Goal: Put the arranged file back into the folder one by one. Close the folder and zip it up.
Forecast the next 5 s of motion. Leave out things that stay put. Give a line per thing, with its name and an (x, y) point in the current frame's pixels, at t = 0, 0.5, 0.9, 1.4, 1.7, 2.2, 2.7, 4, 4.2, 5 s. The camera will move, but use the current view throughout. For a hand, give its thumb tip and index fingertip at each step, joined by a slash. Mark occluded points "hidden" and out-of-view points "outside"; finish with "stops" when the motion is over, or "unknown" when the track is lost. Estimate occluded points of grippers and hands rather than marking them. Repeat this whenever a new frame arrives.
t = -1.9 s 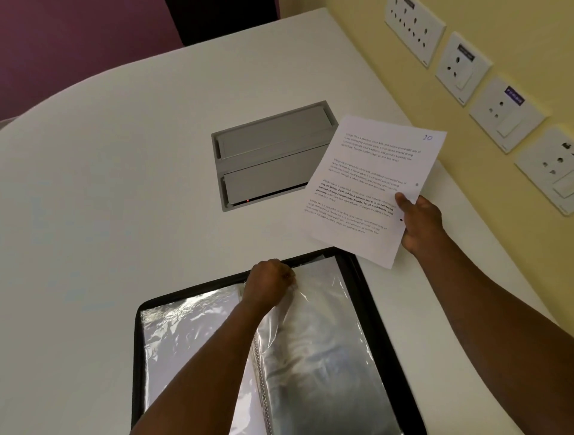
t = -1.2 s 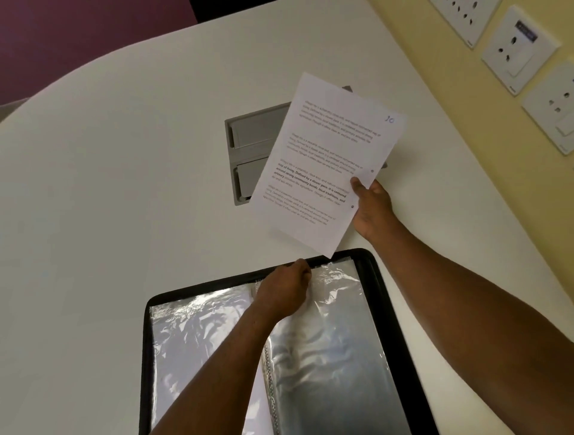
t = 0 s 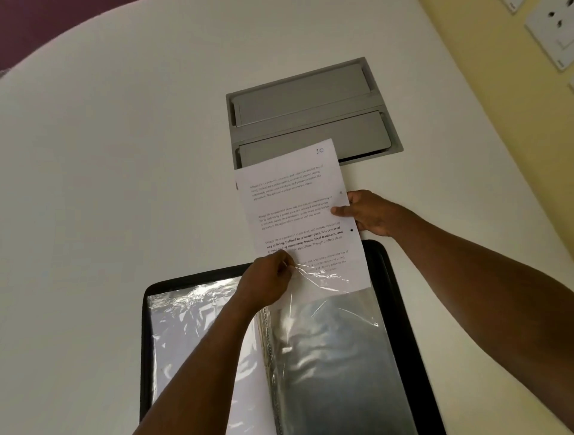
printed white paper sheet: (302, 224) (308, 224) (318, 249) (314, 264) (319, 257) (322, 283) (324, 316) (336, 411) stops
black zip folder with plastic sleeves: (276, 357) (277, 356) (277, 354) (276, 357) (277, 356) (277, 356) (277, 357) (277, 373) (277, 373) (273, 387)
left hand: (290, 266)/(292, 267) (332, 272)/(328, 278) (339, 261)/(338, 269) (338, 257)/(334, 264) (329, 264)/(325, 265) (316, 263)/(319, 265) (313, 263)/(317, 264) (221, 375)/(215, 354) (189, 416)/(176, 392) (160, 430)/(157, 428)
right hand: (331, 211)/(326, 206) (334, 216)/(332, 210) (343, 237)/(338, 229) (335, 231)/(338, 230) (342, 218)/(342, 218) (348, 248)/(349, 246) (325, 234)/(327, 230) (357, 340)/(357, 323) (345, 374)/(348, 352) outside/(258, 410)

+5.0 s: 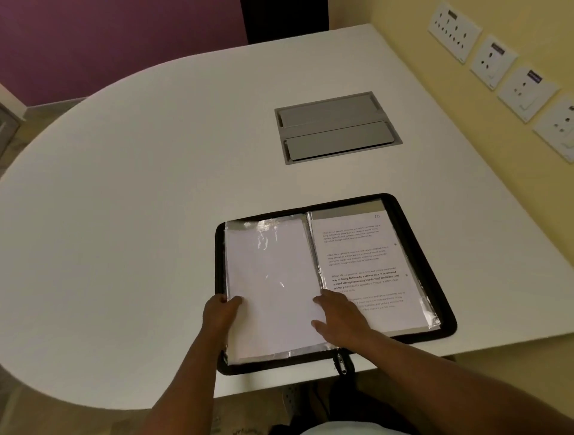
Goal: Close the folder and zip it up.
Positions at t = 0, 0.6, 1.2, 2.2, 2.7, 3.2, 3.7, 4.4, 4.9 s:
black zip folder with plastic sleeves: (323, 280) (322, 286) (319, 278) (318, 282) (316, 285) (357, 288) (384, 263) (371, 265) (368, 264)
left hand: (244, 299)/(237, 305) (340, 266)/(347, 253) (308, 294)/(294, 269) (239, 299)/(218, 295) (213, 266)/(213, 264) (312, 253)/(315, 220) (373, 261)/(354, 234) (364, 300)/(344, 261) (361, 320)/(335, 286)
right hand: (311, 318)/(314, 292) (340, 244)/(334, 242) (404, 261)/(411, 241) (355, 296)/(369, 268) (346, 281)/(360, 256) (337, 260)/(335, 225) (421, 269)/(424, 239) (422, 287)/(443, 263) (409, 306)/(418, 294)

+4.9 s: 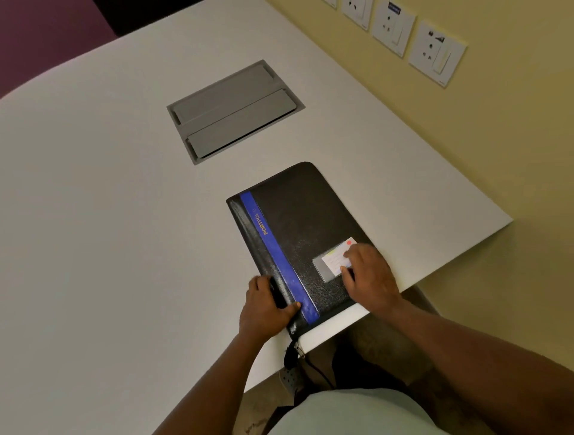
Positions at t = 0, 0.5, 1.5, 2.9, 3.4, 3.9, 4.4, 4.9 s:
black zip folder with plastic sleeves: (296, 244) (302, 242) (300, 254) (306, 241) (302, 234) (293, 227) (277, 218) (268, 210)
left hand: (301, 302)/(272, 276) (292, 344)/(294, 340) (265, 349)/(263, 336) (304, 261)/(273, 220) (301, 259)/(270, 217) (289, 253)/(259, 211) (275, 243)/(244, 203) (267, 228)/(235, 192)
right hand: (342, 272)/(347, 257) (297, 352)/(302, 329) (387, 289)/(390, 292) (315, 161)/(319, 158) (277, 165)/(280, 158) (234, 177)/(238, 173) (218, 166)/(216, 158) (276, 191)/(283, 172)

